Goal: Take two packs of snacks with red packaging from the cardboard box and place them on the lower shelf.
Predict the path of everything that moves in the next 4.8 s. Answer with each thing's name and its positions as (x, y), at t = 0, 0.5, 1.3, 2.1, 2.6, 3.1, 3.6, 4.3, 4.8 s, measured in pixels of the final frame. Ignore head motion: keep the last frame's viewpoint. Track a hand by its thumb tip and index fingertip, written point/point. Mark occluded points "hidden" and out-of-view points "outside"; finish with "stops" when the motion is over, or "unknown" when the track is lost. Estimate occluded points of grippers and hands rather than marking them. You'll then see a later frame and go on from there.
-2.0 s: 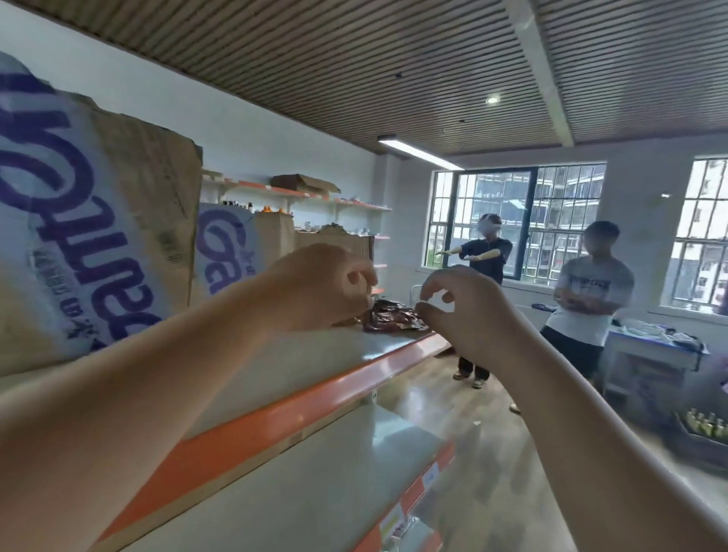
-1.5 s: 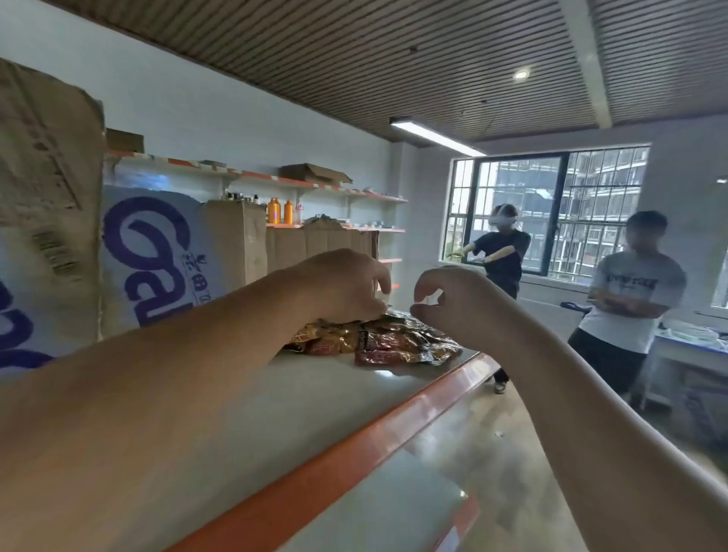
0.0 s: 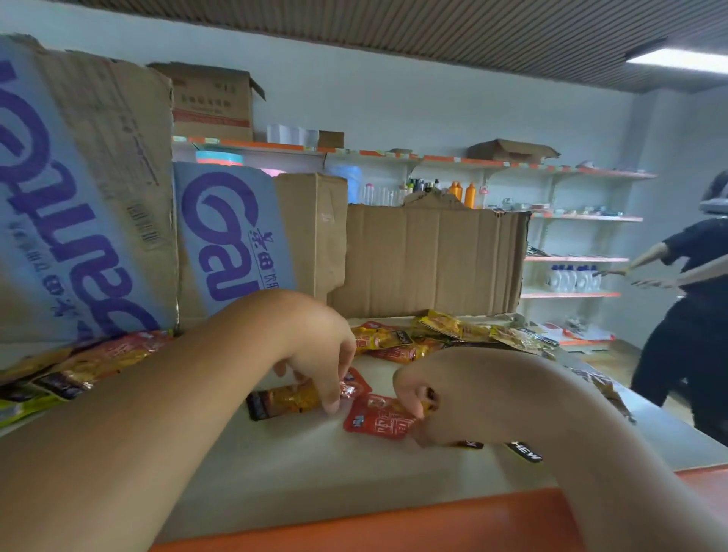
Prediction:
red snack pack: (307, 395) (306, 393) (117, 355) hidden hidden hidden outside outside outside
red snack pack: (400, 419) (413, 413) (264, 340) hidden hidden hidden outside outside outside
left hand: (335, 409)/(338, 380) (323, 415)/(333, 380) (145, 405)/(124, 321) unknown
right hand: (400, 426)/(405, 399) (413, 427)/(422, 389) (255, 401)/(284, 360) unknown

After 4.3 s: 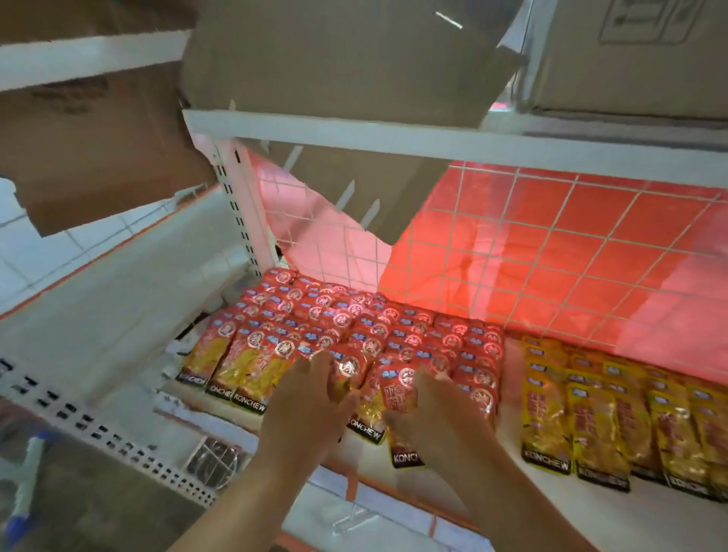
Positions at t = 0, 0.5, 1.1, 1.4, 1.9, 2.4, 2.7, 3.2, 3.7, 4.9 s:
red snack pack: (341, 381) (324, 392) (332, 400) (334, 399) (334, 410) (332, 409) (334, 401) stops
red snack pack: (402, 410) (364, 412) (368, 412) stops
left hand: (357, 391)/(336, 370) (343, 394)/(337, 367) (341, 405)/(335, 372) (343, 400)/(333, 373) (344, 400)/(337, 374) (344, 400)/(339, 380) (346, 394)/(340, 375) (350, 395)/(343, 379) (345, 394)/(337, 381) (345, 404)/(343, 383)
right hand: (381, 408)/(416, 397) (345, 399)/(374, 401) (351, 394)/(383, 393) (353, 389)/(388, 384) (353, 395)/(385, 395) (359, 408)/(386, 400) (360, 407)/(387, 397) (362, 407)/(389, 393) (360, 407)/(387, 397) (365, 418)/(384, 411)

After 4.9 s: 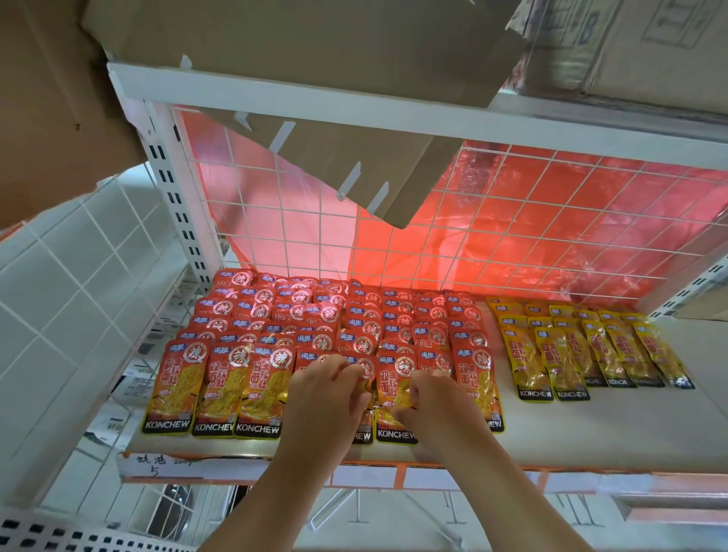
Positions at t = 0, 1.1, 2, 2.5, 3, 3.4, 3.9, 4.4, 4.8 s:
red snack pack: (363, 399) (362, 401) (363, 400) (361, 399) (416, 440) hidden hidden hidden hidden
left hand: (363, 399)/(358, 378) (363, 410)/(360, 385) (360, 403)/(360, 384) (363, 394)/(361, 370) (541, 262)/(535, 236) unknown
right hand: (390, 405)/(410, 393) (370, 348)/(378, 327) (364, 341)/(366, 324) (402, 334)/(405, 319) (611, 278)/(606, 248) unknown

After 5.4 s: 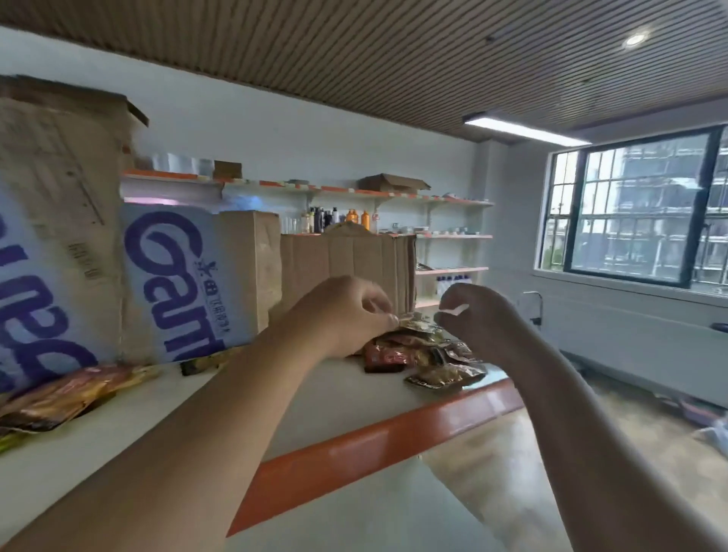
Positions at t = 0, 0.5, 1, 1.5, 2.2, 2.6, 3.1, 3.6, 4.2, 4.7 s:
red snack pack: (396, 356) (396, 356) (378, 374) (343, 386) (349, 309) (304, 284) outside hidden hidden hidden
red snack pack: hidden hidden (397, 348) (404, 344) (412, 300) (391, 273) outside hidden hidden hidden
left hand: (397, 316)/(392, 311) (407, 363)/(402, 345) (367, 354)/(382, 352) (387, 373)/(363, 360) (365, 324)/(359, 305) (330, 308)/(320, 278) unknown
right hand: (432, 316)/(442, 314) (405, 339)/(425, 339) (406, 368)/(407, 347) (406, 359)/(408, 339) (409, 326)/(424, 312) (389, 307)/(397, 288) outside unknown

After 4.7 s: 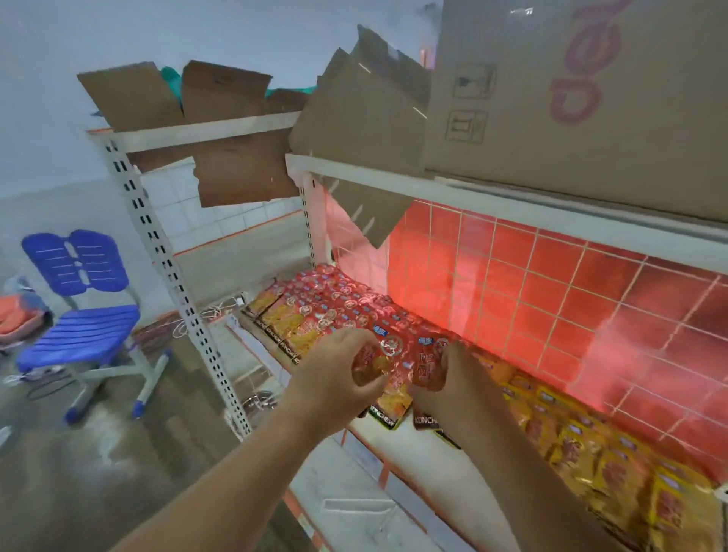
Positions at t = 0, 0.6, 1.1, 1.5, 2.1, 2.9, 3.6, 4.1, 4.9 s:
red snack pack: (375, 357) (378, 372) (373, 384) (370, 388) (368, 387) (361, 386) stops
red snack pack: (429, 379) (390, 384) (380, 389) (381, 393) (380, 395) stops
left hand: (389, 376)/(379, 348) (378, 380)/(381, 359) (374, 387)/(375, 373) (371, 385)/(375, 377) (369, 384)/(376, 373) (319, 359)/(332, 345) (328, 350)/(337, 339) (329, 350)/(340, 332) (330, 357)/(364, 313)
right hand: (404, 387)/(434, 366) (377, 391)/(404, 374) (370, 391)/(414, 373) (373, 396)/(406, 378) (374, 400)/(412, 381) (375, 407)/(390, 402) (377, 407)/(392, 403) (378, 406)/(397, 407) (377, 407)/(400, 392)

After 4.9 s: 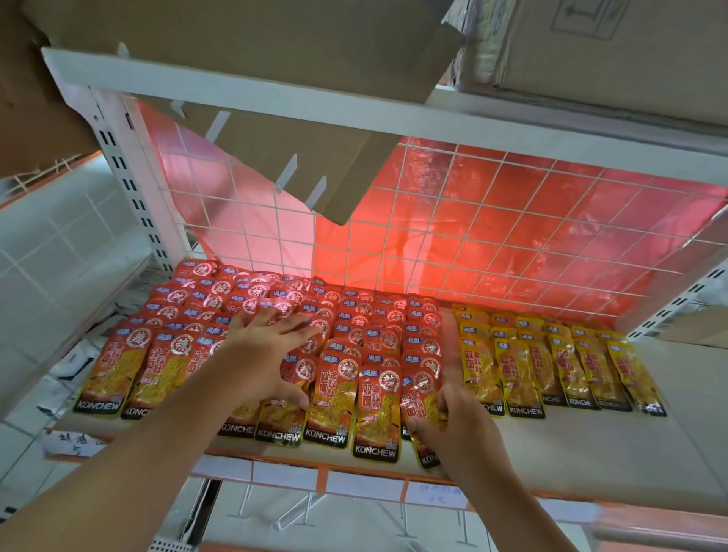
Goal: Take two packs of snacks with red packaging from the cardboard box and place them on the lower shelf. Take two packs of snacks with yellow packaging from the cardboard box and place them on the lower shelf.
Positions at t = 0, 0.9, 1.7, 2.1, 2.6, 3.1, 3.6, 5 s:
red snack pack: (288, 398) (293, 403) (290, 401) (292, 386) (293, 391) (295, 392) (344, 421) hidden
left hand: (314, 402)/(318, 317) (333, 403)/(323, 344) (300, 426)/(303, 358) (299, 404)/(294, 347) (300, 399)/(292, 351) (303, 388)/(295, 353) (406, 369)/(404, 340) unknown
right hand: (405, 426)/(431, 396) (398, 417)/(452, 341) (400, 423)/(443, 355) (400, 419)/(447, 346) (405, 420)/(439, 400) (416, 404)/(457, 393) (466, 374)/(472, 329) unknown

